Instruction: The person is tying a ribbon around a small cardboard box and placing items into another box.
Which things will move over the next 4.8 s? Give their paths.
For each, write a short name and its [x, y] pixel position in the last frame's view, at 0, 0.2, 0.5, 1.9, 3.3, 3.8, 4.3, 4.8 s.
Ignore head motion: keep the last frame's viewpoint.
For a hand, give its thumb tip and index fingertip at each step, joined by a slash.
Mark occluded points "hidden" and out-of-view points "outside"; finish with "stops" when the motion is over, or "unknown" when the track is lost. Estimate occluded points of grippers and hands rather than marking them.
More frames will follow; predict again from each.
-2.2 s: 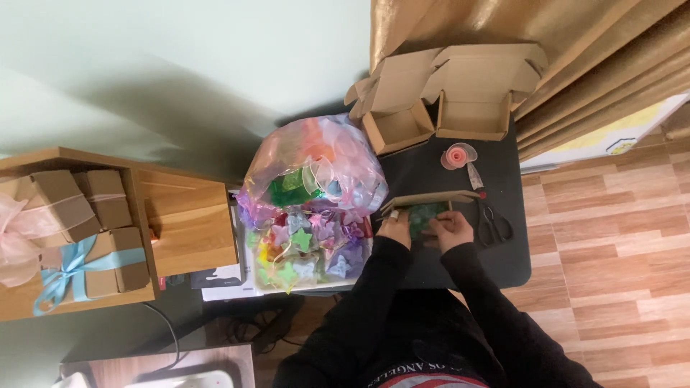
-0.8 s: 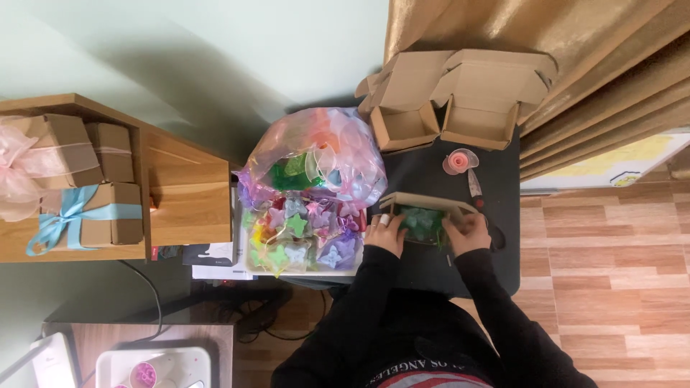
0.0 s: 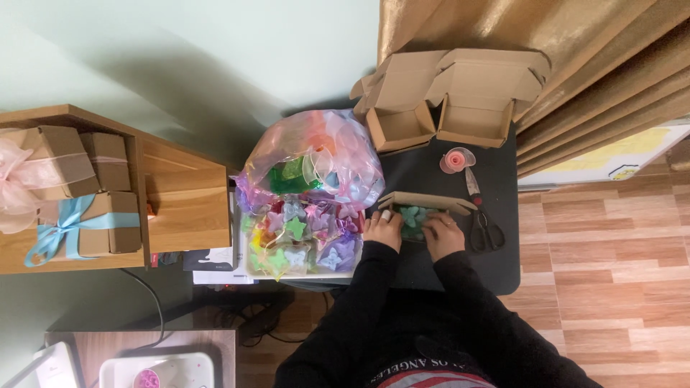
left hand: [397, 222]/[397, 219] [400, 224]/[397, 206] [422, 249]/[397, 203] [395, 222]/[369, 208] [409, 233]/[382, 199] [402, 226]/[383, 198] [418, 248]/[380, 201] [422, 246]/[379, 202]
right hand: [424, 228]/[426, 224] [423, 227]/[426, 224] [423, 228]/[426, 225] [470, 217]/[480, 205] [432, 239]/[438, 235] [420, 234]/[415, 226] [464, 238]/[467, 236] [436, 244]/[431, 233]

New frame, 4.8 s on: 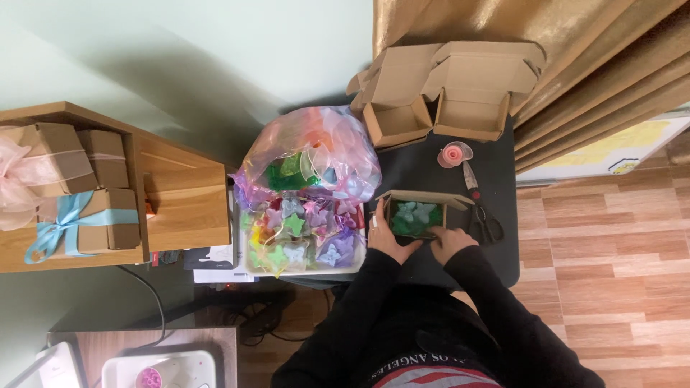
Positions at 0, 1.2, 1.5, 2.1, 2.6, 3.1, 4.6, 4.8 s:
small cardboard box with green contents: [416, 217] [416, 217] [414, 217] [416, 218] [418, 221] [420, 220] [431, 219] [431, 218]
left hand: [421, 242]/[377, 199] [425, 235]/[383, 199] [415, 232]/[380, 201] [405, 230]/[382, 199] [415, 241]/[388, 202] [410, 243]/[392, 200] [424, 243]/[394, 189] [422, 243]/[391, 186]
right hand: [434, 240]/[430, 230] [431, 244]/[424, 236] [430, 244]/[421, 233] [475, 221]/[473, 208] [444, 225]/[445, 201] [445, 236]/[441, 209] [473, 218]/[467, 194] [475, 217]/[468, 192]

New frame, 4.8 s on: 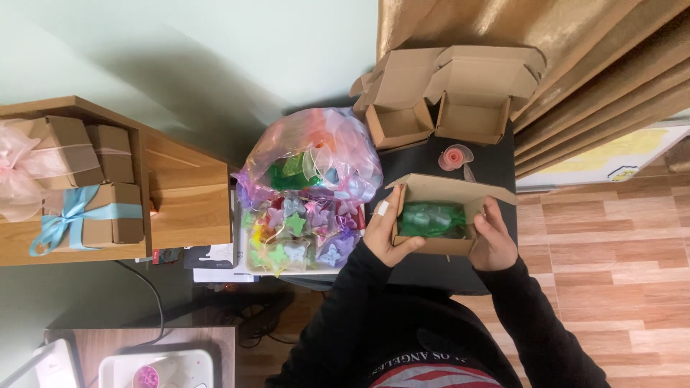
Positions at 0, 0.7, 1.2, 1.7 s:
left hand: [425, 243]/[395, 185] [402, 236]/[391, 203] [426, 259]/[413, 214] [428, 253]/[394, 189]
right hand: [479, 217]/[472, 192] [452, 259]/[453, 204] [467, 248]/[462, 208] [447, 253]/[457, 211]

